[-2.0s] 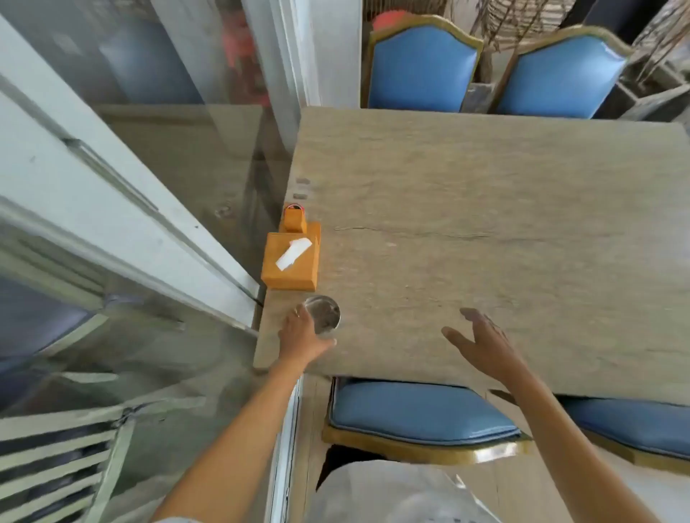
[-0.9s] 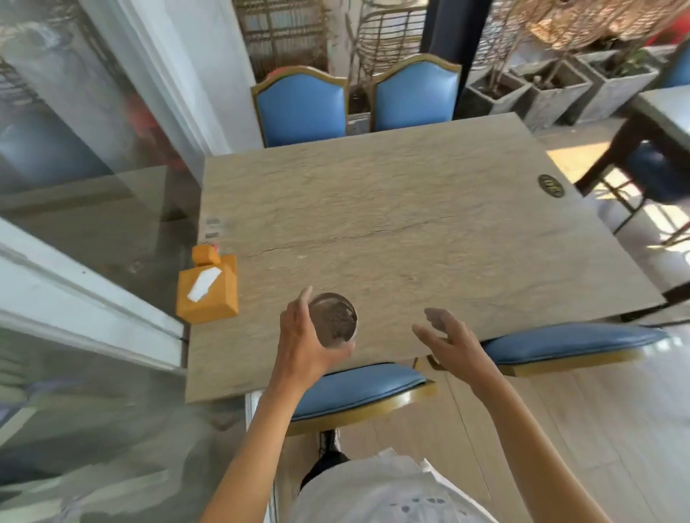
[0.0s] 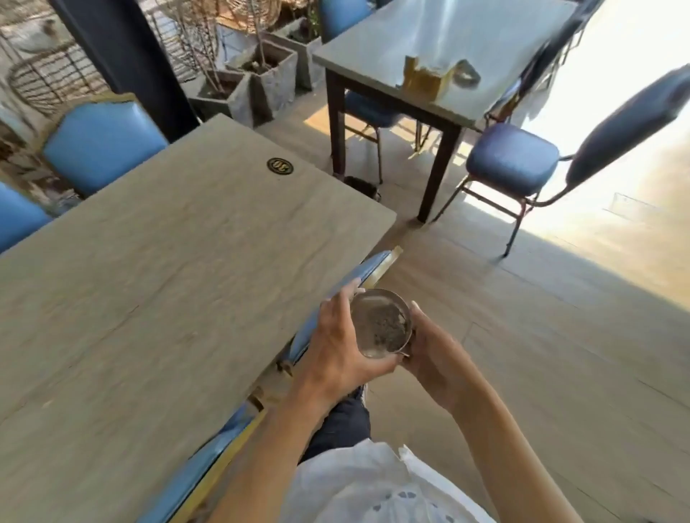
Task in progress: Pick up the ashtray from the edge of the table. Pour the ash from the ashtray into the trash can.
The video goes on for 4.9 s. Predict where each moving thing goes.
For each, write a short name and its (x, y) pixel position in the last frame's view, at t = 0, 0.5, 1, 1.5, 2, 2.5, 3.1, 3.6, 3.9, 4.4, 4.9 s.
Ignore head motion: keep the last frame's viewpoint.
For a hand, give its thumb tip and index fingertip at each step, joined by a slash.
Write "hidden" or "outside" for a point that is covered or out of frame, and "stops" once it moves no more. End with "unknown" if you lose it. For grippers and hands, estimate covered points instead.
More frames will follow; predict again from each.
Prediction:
round metal ashtray: (381, 322) (456, 227) (495, 171) (449, 124) (415, 105) (393, 81) (368, 120) (361, 170) (353, 182) (354, 189) (355, 190)
left hand: (403, 358)/(362, 281) (465, 252)/(448, 184) (489, 164)/(457, 146) (415, 157)/(391, 149) (390, 136)/(373, 136) (382, 123)/(365, 131) (359, 151)/(348, 160) (352, 201)/(349, 210) (352, 209)/(349, 218) (342, 215)/(337, 221) (343, 218)/(336, 221)
right hand: (410, 304)/(378, 316) (480, 211)/(439, 221) (511, 144)/(478, 167) (454, 105)/(434, 124) (414, 84)/(403, 112) (388, 66)/(381, 84) (364, 108)/(360, 125) (356, 159)/(355, 175) (347, 175)/(348, 185) (348, 183)/(351, 192) (348, 187)/(352, 193)

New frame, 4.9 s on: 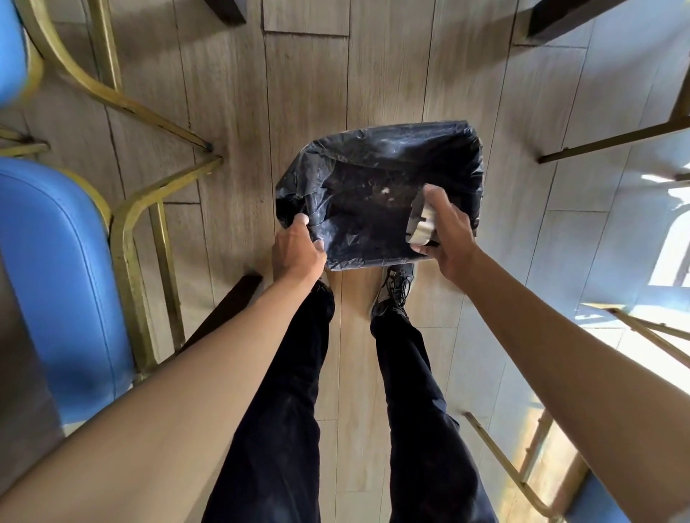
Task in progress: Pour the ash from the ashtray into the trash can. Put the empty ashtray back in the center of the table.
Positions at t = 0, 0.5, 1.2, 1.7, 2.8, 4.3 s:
round metal ashtray: (422, 219) (425, 206) (416, 206) (431, 220) hidden hidden
left hand: (318, 239)/(305, 219) (319, 238)/(307, 220) (318, 237)/(307, 219) (324, 248)/(303, 232) outside unknown
right hand: (423, 192)/(413, 209) (413, 186)/(426, 194) (391, 194)/(420, 189) (445, 196)/(421, 210) unknown

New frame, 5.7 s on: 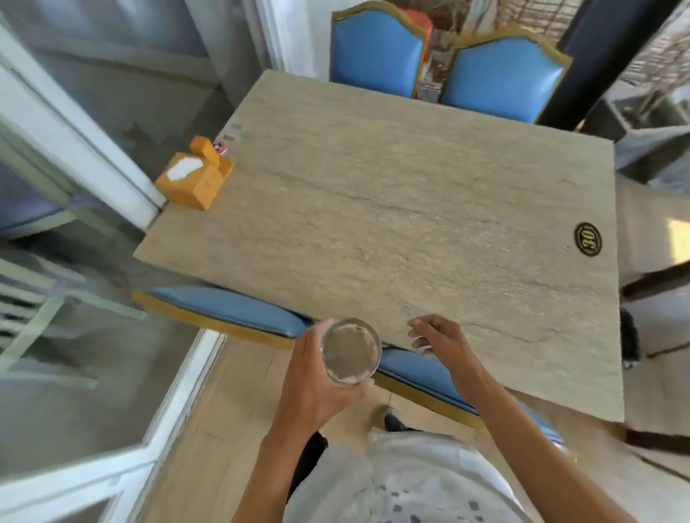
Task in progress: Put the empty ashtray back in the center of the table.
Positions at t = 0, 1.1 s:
round metal ashtray: (350, 350) (362, 254)
left hand: (376, 386)/(339, 321) (373, 273)/(353, 242)
right hand: (416, 321)/(409, 328) (404, 288)/(409, 256)

